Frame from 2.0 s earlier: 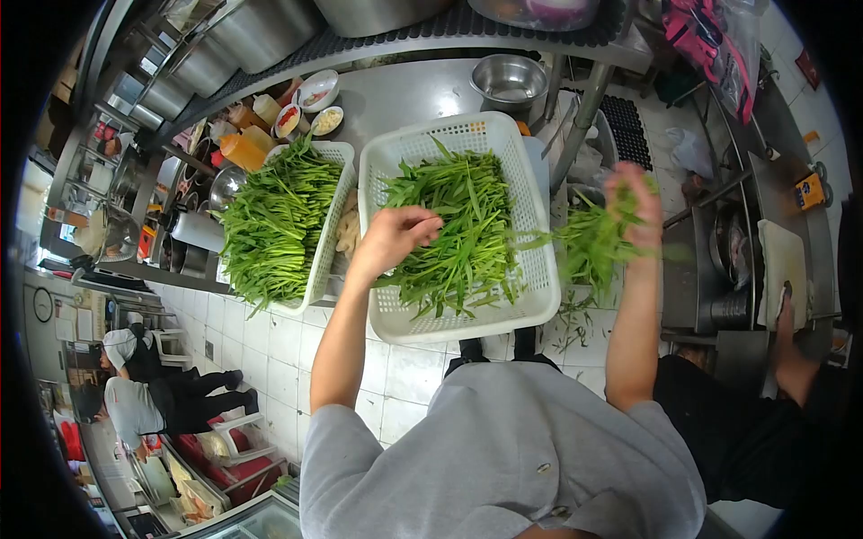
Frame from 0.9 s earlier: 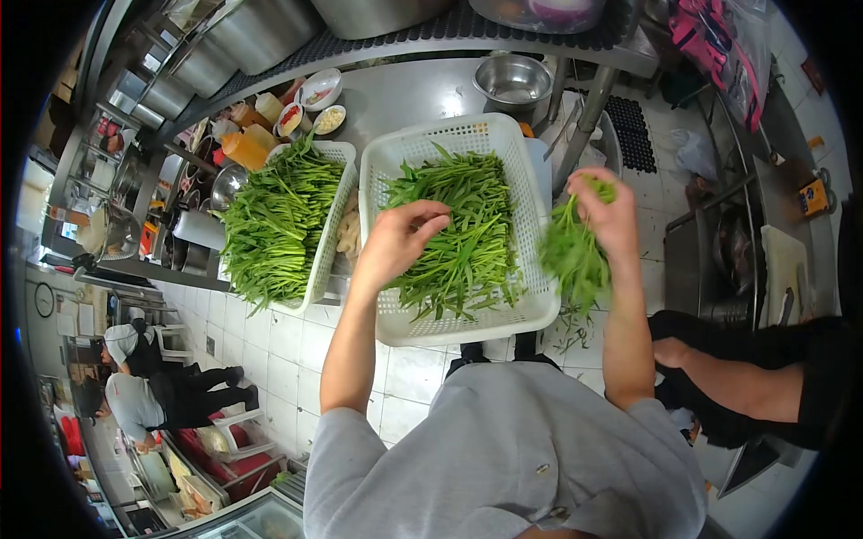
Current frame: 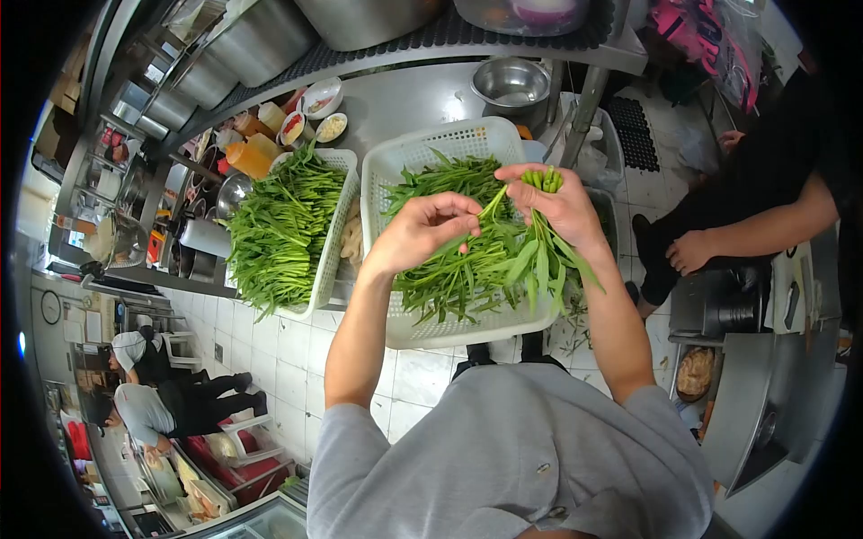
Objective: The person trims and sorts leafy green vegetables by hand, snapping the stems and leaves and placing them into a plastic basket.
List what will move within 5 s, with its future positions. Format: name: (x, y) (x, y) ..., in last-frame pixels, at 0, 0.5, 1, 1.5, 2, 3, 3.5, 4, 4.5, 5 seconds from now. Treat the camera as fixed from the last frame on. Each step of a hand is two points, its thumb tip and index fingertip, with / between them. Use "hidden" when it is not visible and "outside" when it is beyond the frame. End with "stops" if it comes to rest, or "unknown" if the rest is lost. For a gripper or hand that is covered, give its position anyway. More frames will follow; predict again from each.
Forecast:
bunch of water spinach: (542, 229) (568, 231) (529, 232) (556, 204) (567, 226) (565, 220) (563, 262) (523, 256) (593, 237) (540, 254)
leafy water spinach stem: hidden hidden (475, 206) (467, 206) (373, 221) hidden hidden hidden hidden hidden
left hand: (474, 220)/(479, 214) (462, 235)/(461, 229) (474, 205)/(476, 197) (427, 250)/(427, 230) (356, 222)/(351, 212) (430, 247)/(433, 238) (473, 266)/(468, 255) (483, 233)/(491, 223) (484, 268)/(483, 257) (479, 226)/(485, 216)
right hand: (507, 187)/(500, 184) (568, 180)/(563, 181) (494, 192)/(491, 180) (558, 142)/(547, 142) (559, 173)/(557, 167) (585, 165)/(575, 148) (565, 215)/(552, 191) (497, 220)/(491, 214) (619, 185)/(613, 173) (518, 211)/(516, 198)

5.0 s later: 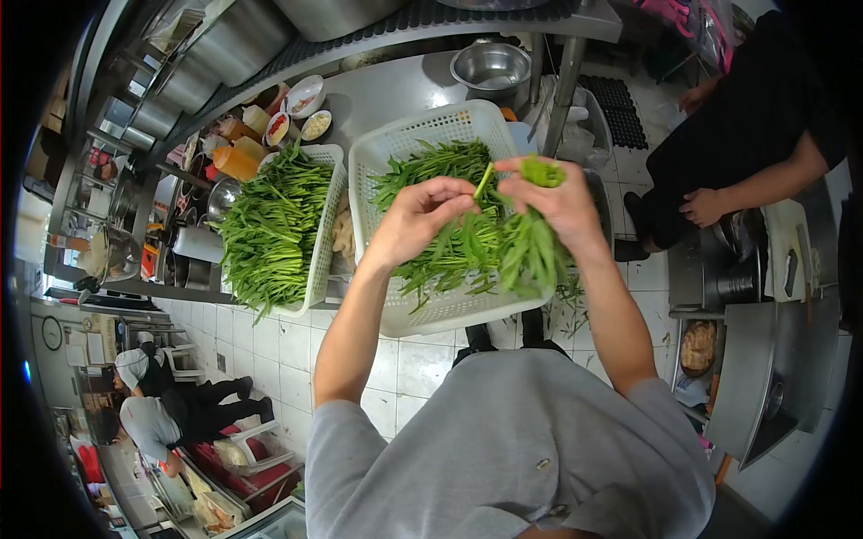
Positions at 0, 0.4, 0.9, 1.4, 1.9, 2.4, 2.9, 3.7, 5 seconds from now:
bunch of water spinach: (531, 226) (579, 218) (568, 226) (491, 226) (514, 206) (497, 226) (537, 249) (559, 251) (529, 215)
small cluster of water spinach stems: hidden hidden (434, 212) (425, 212) (395, 220) (450, 224) hidden hidden hidden
left hand: (467, 203)/(473, 193) (473, 241)/(472, 229) (431, 195)/(433, 194) (417, 190)/(425, 185) (385, 185)/(399, 174) (436, 194)/(452, 194) (480, 210)/(469, 216) (479, 168)/(486, 180) (455, 231)/(461, 219)
right hand: (505, 184)/(502, 172) (601, 145)/(591, 146) (552, 172)/(552, 167) (455, 176)/(450, 175) (510, 135)/(505, 138) (486, 180)/(480, 176) (580, 184)/(571, 177) (571, 204)/(559, 189) (514, 164)/(509, 162)

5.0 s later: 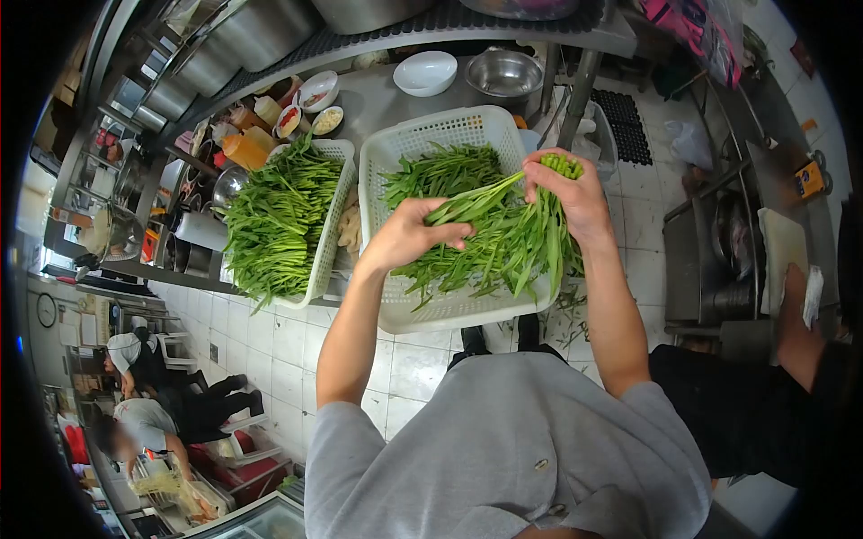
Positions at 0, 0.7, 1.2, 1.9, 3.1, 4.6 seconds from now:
bunch of water spinach: (539, 218) (551, 214) (569, 217) (571, 213) (616, 197) (567, 243)
left hand: (466, 230)/(472, 220) (472, 197)/(474, 182) (455, 179)/(458, 177) (488, 202)/(492, 187) (408, 196)/(414, 194) (451, 209)/(459, 188)
right hand: (528, 168)/(523, 166) (548, 169)/(539, 164) (568, 171)/(559, 165) (567, 168)/(559, 163) (671, 162)/(661, 157) (579, 190)/(575, 182)

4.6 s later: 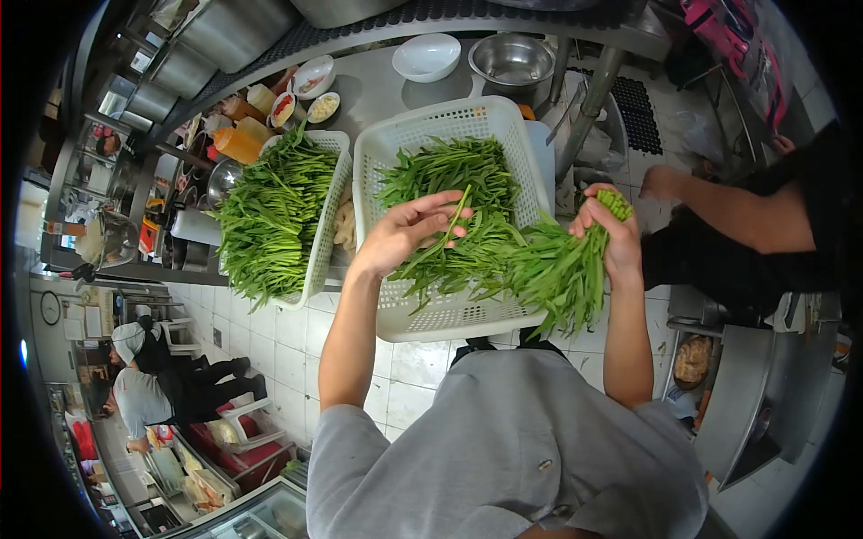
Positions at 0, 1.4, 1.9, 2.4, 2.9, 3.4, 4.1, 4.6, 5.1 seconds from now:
bunch of water spinach: (573, 259) (583, 249) (561, 246) (539, 228) (504, 225) (534, 228) (530, 247) (526, 268) (618, 270)
left hand: (448, 220)/(459, 194) (449, 216)/(445, 201) (329, 193)/(326, 179) (396, 161)/(395, 145) (461, 194)/(462, 170) (460, 218)/(448, 168) (487, 205)/(484, 164) (470, 233)/(477, 211) (500, 259)/(501, 252)
right hand: (590, 202)/(586, 191) (579, 194)/(576, 192) (549, 186)/(555, 178) (505, 170)/(506, 163) (480, 161)/(474, 159) (520, 164)/(510, 155) (505, 195)/(504, 181) (483, 238)/(487, 210) (526, 269)/(529, 246)

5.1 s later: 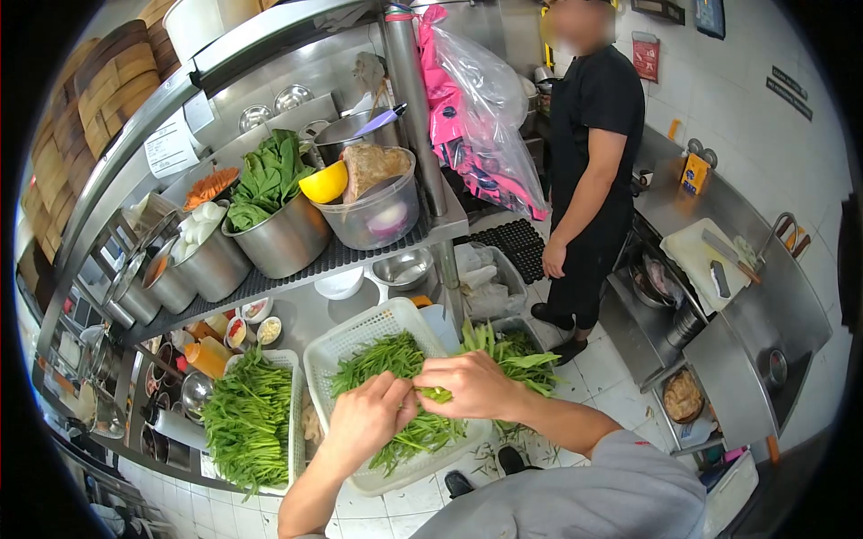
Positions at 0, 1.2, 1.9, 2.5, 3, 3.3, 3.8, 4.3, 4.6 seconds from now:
bunch of water spinach: (483, 373) (471, 377) (473, 388) (478, 388) (435, 363) (443, 362) (495, 353) (471, 364) (445, 396)
left hand: (407, 397)/(404, 391) (405, 402)/(404, 392) (354, 400)/(352, 387) (383, 409)/(383, 401) (380, 401)/(383, 394) (351, 416)/(358, 413) (338, 404)/(339, 402) (326, 395)/(327, 390) (388, 382)/(385, 375)
right hand: (424, 397)/(420, 384) (468, 336)/(470, 334) (459, 353)/(453, 337) (462, 358)/(457, 351) (419, 322)/(416, 321) (436, 315)/(433, 315) (472, 309)/(467, 314) (466, 318)/(467, 314) (411, 383)/(408, 372)

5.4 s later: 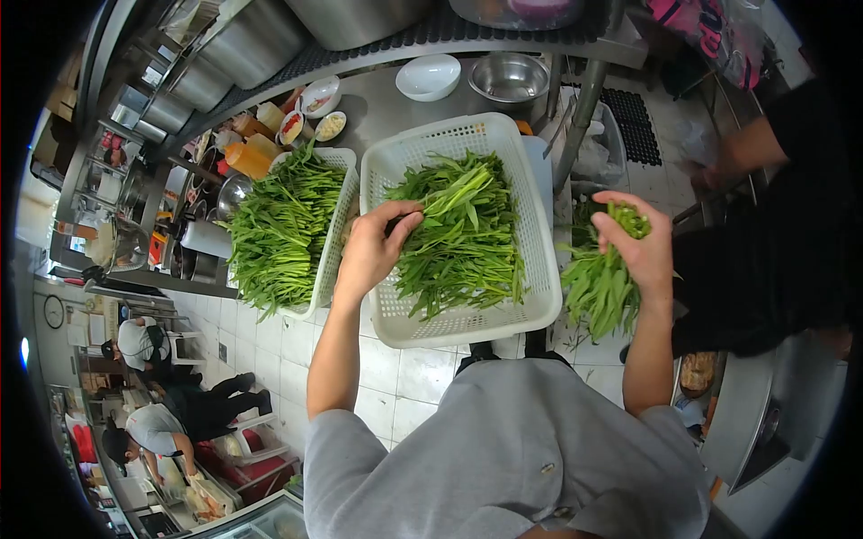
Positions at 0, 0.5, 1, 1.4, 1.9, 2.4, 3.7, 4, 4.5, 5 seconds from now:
bunch of water spinach: (607, 269) (500, 232) (498, 241) (478, 239) (511, 227) (560, 201) (539, 250) (559, 252) (568, 253) (524, 215)
left hand: (417, 218)/(417, 209) (410, 236)/(411, 222) (396, 229)/(398, 215) (419, 249)/(418, 224) (356, 194)/(369, 182) (421, 241)/(431, 234) (436, 252)/(451, 249) (434, 231)/(426, 226) (431, 202)/(428, 200) (420, 229)/(423, 217)
right hand: (597, 217)/(596, 200) (463, 185)/(463, 181) (465, 186)/(467, 186) (442, 190)/(447, 187) (469, 173)/(472, 161) (612, 109)/(591, 110) (584, 153)/(563, 158) (594, 183)/(587, 182) (575, 191)/(573, 186) (506, 148)/(501, 149)

